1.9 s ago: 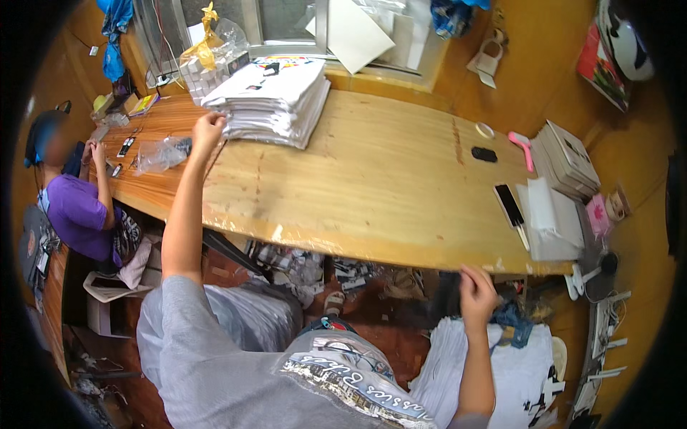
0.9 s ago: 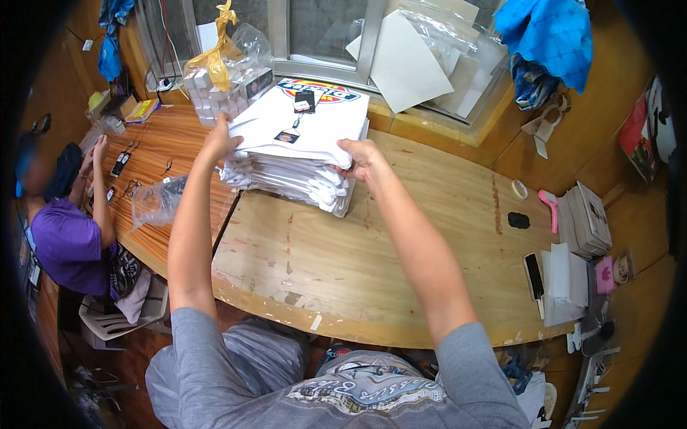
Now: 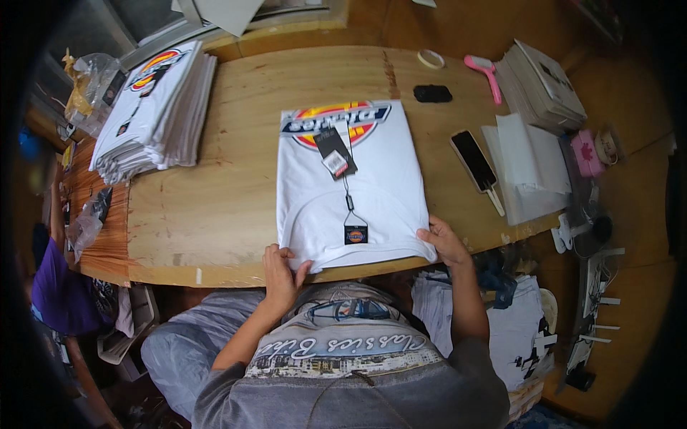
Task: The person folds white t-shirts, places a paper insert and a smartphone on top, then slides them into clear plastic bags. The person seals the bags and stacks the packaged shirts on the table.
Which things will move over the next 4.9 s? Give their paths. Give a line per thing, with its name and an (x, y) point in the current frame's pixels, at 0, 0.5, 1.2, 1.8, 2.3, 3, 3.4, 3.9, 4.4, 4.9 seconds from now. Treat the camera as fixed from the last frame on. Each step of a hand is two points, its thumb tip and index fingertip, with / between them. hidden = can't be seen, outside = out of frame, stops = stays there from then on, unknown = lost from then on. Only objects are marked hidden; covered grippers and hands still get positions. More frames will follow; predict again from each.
translucent white paper sheet: hidden hidden (515, 146) (513, 146) (399, 100) (344, 130) (353, 127) stops
smartphone in cream case: (472, 160) (472, 160) (472, 160) (472, 160) (472, 160) (472, 160) (472, 160) (472, 160) (470, 155) (362, 149)
left hand: (307, 264)/(289, 253) (331, 210)/(322, 209) (355, 175)/(334, 136) (324, 187)/(329, 185) (385, 235)/(385, 212) (348, 177)/(339, 161) (336, 173)/(331, 150) (333, 172)/(329, 149) (331, 175)/(327, 152) (327, 175)/(324, 153)
right hand: (416, 231)/(409, 218) (424, 219)/(431, 199) (522, 174)/(520, 162) (521, 175)/(515, 159) (389, 162)/(370, 159) (390, 162)/(390, 146) (402, 157)/(401, 142) (402, 160)/(405, 148) (459, 161)/(470, 130) (366, 176)/(343, 141)

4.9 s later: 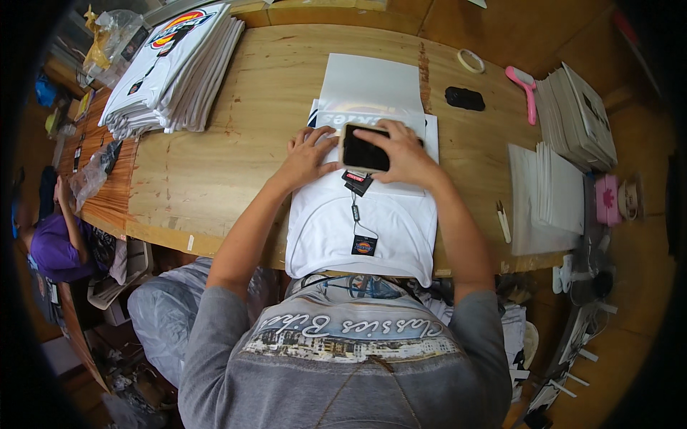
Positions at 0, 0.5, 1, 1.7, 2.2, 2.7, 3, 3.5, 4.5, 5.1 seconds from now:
translucent white paper sheet: (371, 116) (371, 116) (374, 118) (372, 133) (372, 137) (368, 134) (370, 133) (371, 130) (364, 133) (369, 127)
smartphone in cream case: (376, 149) (372, 159) (371, 184) stops
left hand: (337, 165)/(339, 140) (330, 146)/(336, 134) (349, 114)/(348, 104) (316, 124)/(322, 114) (288, 134)/(318, 129) (288, 171)/(282, 164) (302, 174)/(295, 170) (316, 166)/(317, 160) (297, 172)/(285, 148) (289, 248)/(276, 218)
right hand: (377, 174)/(360, 134) (375, 161)/(366, 138) (392, 120)/(392, 111) (438, 151)/(420, 129) (435, 167)/(418, 142) (443, 187)/(443, 182) (425, 183)/(434, 174) (427, 175)/(427, 162) (429, 188)/(436, 171) (423, 252)/(441, 220)

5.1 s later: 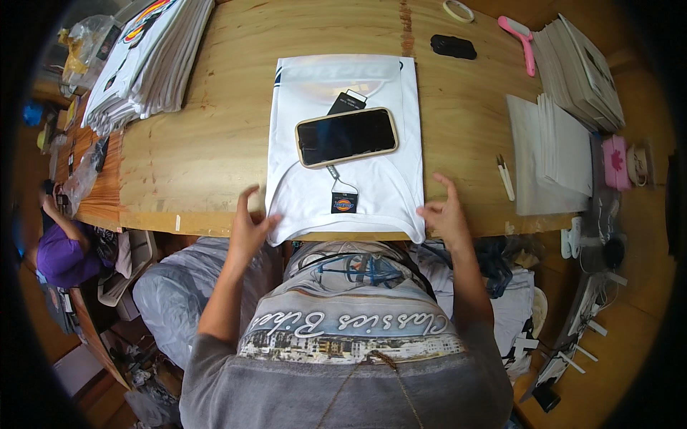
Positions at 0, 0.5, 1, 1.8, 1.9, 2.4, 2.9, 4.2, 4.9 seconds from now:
clear plastic bag: hidden (521, 154) (517, 155) (518, 154) (523, 154) (525, 151) (539, 145) (235, 28) (344, 5)
left hand: (273, 217)/(257, 187) (238, 197)/(221, 179) (240, 191)/(225, 167) (255, 194)/(242, 167) (253, 194)/(242, 167) (266, 190)/(257, 162) (386, 195)/(396, 146) unknown
right hand: (417, 212)/(435, 177) (528, 190)/(529, 185) (530, 186)/(532, 185) (534, 178)/(535, 180) (542, 178)/(543, 177) (550, 152)/(549, 150) (569, 102)/(567, 101) outside outside

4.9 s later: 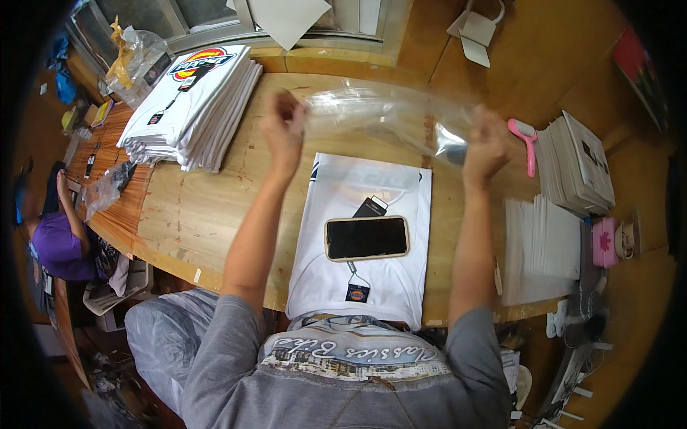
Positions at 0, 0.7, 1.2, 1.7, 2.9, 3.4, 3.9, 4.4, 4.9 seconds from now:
folded white Dickies t-shirt with tag: (363, 241) (363, 241) (363, 241) (363, 241) (363, 241) (349, 238) (330, 242) (347, 240) (399, 105)
translucent white paper sheet: (369, 186) (369, 186) (369, 186) (369, 186) (369, 186) (344, 191) (281, 237) hidden hidden
smartphone in cream case: (367, 238) (367, 238) (367, 238) (360, 239) (475, 235) stops
clear plastic bag: (381, 118) (371, 92) (373, 125) (366, 150) (362, 213) (349, 239) (338, 244) (354, 242) (401, 109)
left hand: (300, 103)/(296, 103) (306, 145)/(308, 142) (312, 158)/(309, 154) (302, 204)/(303, 198) (293, 253)/(294, 256) (286, 325)/(284, 325) (386, 270)/(393, 264) (387, 179)/(386, 162) (297, 32)/(301, 25)
right hand: (479, 118)/(482, 109) (429, 146)/(440, 140) (429, 172)/(434, 171) (376, 256)/(366, 231) (425, 267)/(426, 267) (416, 310)/(417, 309) (447, 294)/(449, 282) (418, 278)/(424, 255) (513, 112)/(513, 102)

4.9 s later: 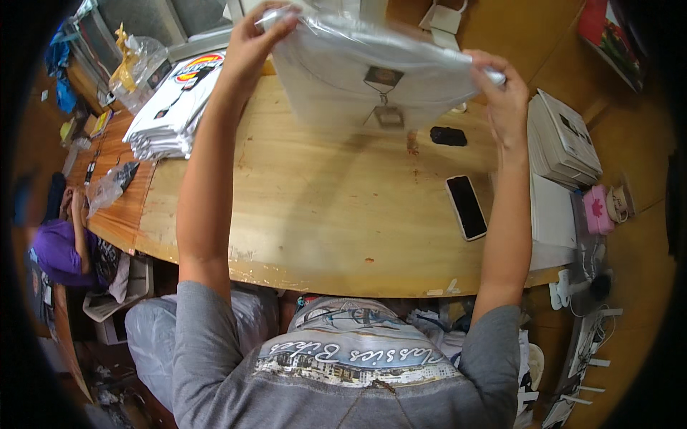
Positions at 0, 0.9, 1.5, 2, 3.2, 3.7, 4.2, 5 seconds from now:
folded white Dickies t-shirt with tag: (376, 80) (354, 152) stops
clear plastic bag: (376, 77) (354, 151) (353, 153) (357, 157) stops
left hand: (291, 24)/(293, 21) (294, 198)/(287, 186) (299, 216)/(290, 194) (323, 207)/(324, 195) (303, 204)/(303, 191) (304, 207)/(310, 189) stops
right hand: (471, 72)/(470, 63) (301, 226)/(306, 219) (410, 275)/(416, 272) (432, 245)/(427, 237) (330, 207)/(328, 198) (332, 200)/(331, 190) (344, 204)/(333, 196) (335, 210)/(335, 206)

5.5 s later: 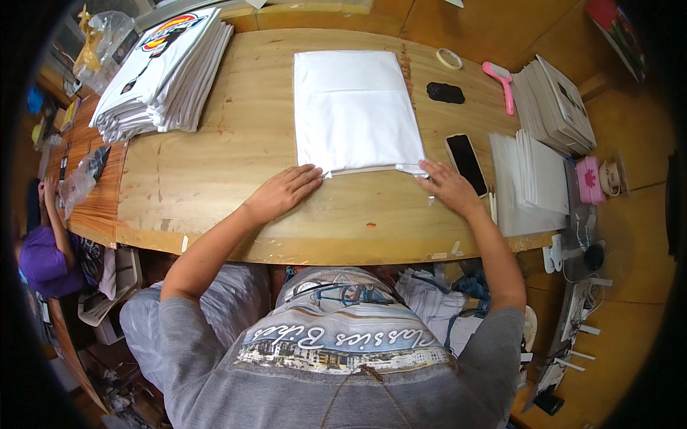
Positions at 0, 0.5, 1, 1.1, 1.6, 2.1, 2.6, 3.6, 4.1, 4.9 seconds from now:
folded white Dickies t-shirt with tag: (356, 112) (355, 112) (352, 112) (351, 112) (353, 112) (353, 112) (349, 97) (359, 176) (359, 176) (221, 184)
translucent white paper sheet: (351, 72) (351, 73) (345, 74) (345, 73) (347, 74) (347, 74) (339, 78) (353, 224) (357, 216) (268, 236)
clear plastic bag: (356, 116) (356, 116) (353, 112) (352, 112) (353, 112) (353, 112) (349, 97) (359, 176) (359, 176) (221, 184)
left hand: (302, 194)/(319, 175) (304, 188)/(299, 184) (291, 148)/(288, 153) (292, 149)/(289, 151) (280, 151)/(276, 150) (317, 177)/(314, 149) (286, 118)/(279, 107) (358, 137)/(352, 114) (303, 128)/(281, 114) (198, 260)/(185, 243)
right hand: (436, 185)/(424, 177) (428, 168)/(429, 163) (419, 138)/(422, 140) (417, 136)/(421, 139) (425, 141)/(428, 134) (371, 170)/(387, 145) (428, 142)/(435, 125) (365, 128)/(373, 111) (421, 134)/(434, 127) (349, 197)/(339, 134)

